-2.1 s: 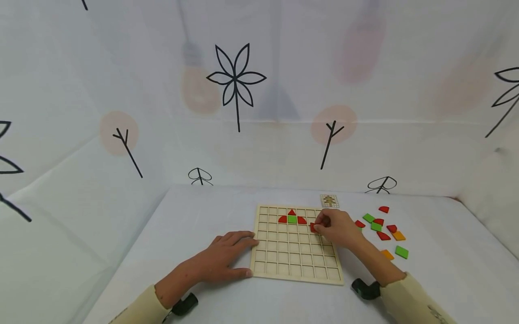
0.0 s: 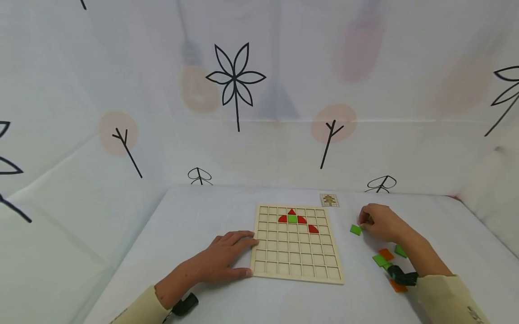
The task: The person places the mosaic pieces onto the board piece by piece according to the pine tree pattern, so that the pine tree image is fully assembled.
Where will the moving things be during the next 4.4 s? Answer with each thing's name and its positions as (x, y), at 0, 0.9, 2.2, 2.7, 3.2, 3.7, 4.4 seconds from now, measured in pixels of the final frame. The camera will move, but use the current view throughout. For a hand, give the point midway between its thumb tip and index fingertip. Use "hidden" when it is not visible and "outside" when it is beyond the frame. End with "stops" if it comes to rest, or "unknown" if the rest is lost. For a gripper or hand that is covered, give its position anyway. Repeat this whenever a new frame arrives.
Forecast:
red quarter-circle mosaic piece: (362, 226) (367, 226) (335, 222) (313, 221) (293, 217) (276, 221) (272, 226)
right hand: (369, 226) (376, 229) (343, 222) (322, 220) (302, 217) (283, 220) (279, 224)

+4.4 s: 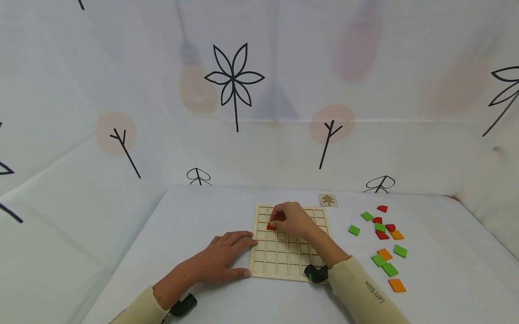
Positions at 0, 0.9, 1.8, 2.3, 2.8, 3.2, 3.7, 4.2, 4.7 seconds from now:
green square mosaic piece: (354, 230) (354, 230) (354, 230) (354, 230) (355, 229) (354, 231) (354, 232) (347, 230) (325, 227)
right hand: (278, 224) (282, 223) (327, 232) (352, 232) (361, 234) (362, 235) (360, 236) (354, 231) (332, 227)

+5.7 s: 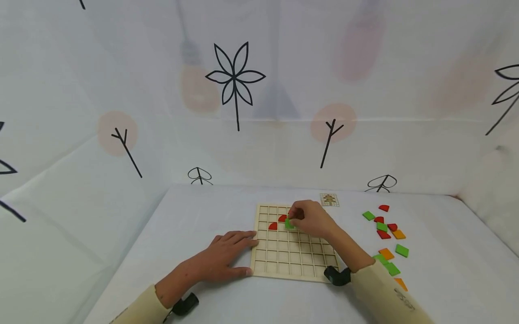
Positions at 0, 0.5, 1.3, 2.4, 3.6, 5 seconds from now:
right hand: (298, 222) (291, 224) (291, 226) (359, 244) (396, 259) (390, 264)

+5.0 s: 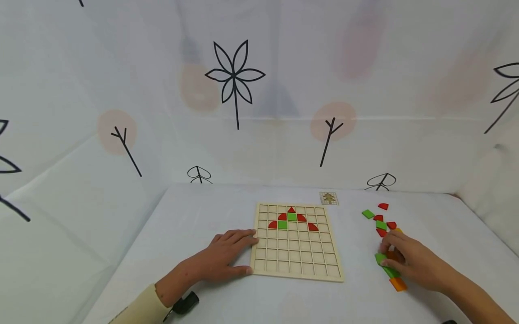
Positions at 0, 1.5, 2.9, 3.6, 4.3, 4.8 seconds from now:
green square mosaic piece: (381, 259) (338, 240) (306, 224) stops
right hand: (389, 262) (344, 241) (313, 221) (310, 223) (311, 224) (326, 224)

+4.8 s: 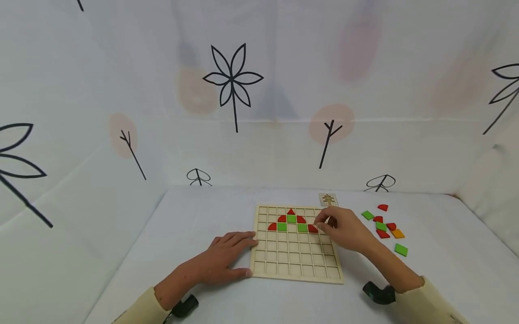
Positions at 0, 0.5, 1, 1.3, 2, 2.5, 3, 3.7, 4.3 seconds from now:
orange square mosaic piece: hidden hidden hidden hidden (392, 259) (394, 261) (392, 258) (360, 244) (329, 236)
right hand: (325, 226) (357, 240) (381, 258) (393, 259) (401, 263) (404, 264) (400, 260) (365, 247) (335, 236)

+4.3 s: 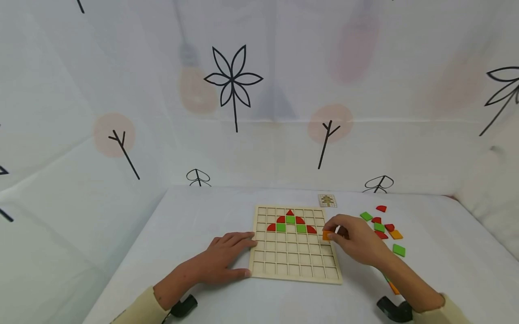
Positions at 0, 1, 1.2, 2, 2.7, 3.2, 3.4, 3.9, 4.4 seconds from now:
orange square mosaic piece: (328, 235) (298, 227) (293, 226) stops
right hand: (334, 235) (305, 225) (301, 224) (299, 227) (306, 231) (337, 239) (359, 236) (388, 238) (389, 238)

